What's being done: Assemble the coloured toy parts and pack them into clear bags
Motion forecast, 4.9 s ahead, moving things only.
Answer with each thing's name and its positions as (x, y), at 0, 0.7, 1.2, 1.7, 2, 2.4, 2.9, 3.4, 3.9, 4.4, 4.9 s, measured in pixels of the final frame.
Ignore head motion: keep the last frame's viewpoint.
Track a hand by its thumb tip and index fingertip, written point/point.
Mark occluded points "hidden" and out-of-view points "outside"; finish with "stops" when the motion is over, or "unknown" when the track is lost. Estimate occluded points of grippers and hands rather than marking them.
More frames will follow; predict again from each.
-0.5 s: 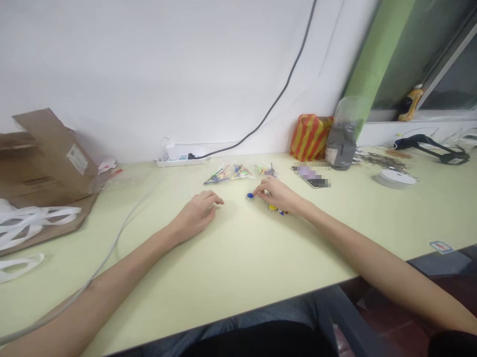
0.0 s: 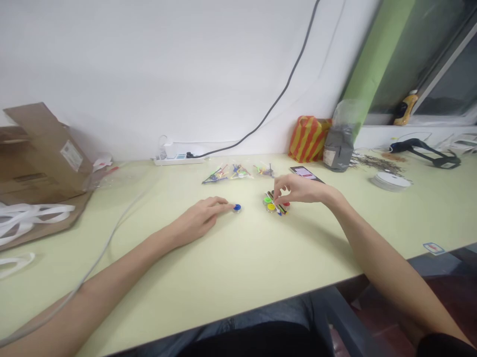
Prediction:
blue round toy disc: (237, 207) (225, 218) stops
thin blue plastic stick: hidden hidden hidden (257, 190) (225, 207) (223, 204) (223, 201) (223, 205) (225, 213) stops
left hand: (214, 215)/(237, 207) (215, 215)/(236, 207) (218, 216)/(240, 208) (218, 215)/(236, 216) (211, 214)/(230, 219) (214, 198)/(219, 205) (213, 197)/(206, 210) (216, 204)/(201, 216) (218, 212)/(203, 225) stops
right hand: (275, 203)/(276, 205) (277, 203)/(276, 204) (275, 201)/(273, 204) (261, 189)/(260, 191) (236, 200)/(234, 206) (227, 199)/(235, 204) (233, 197)/(236, 199) (237, 202)/(238, 198) (238, 210)/(237, 207) stops

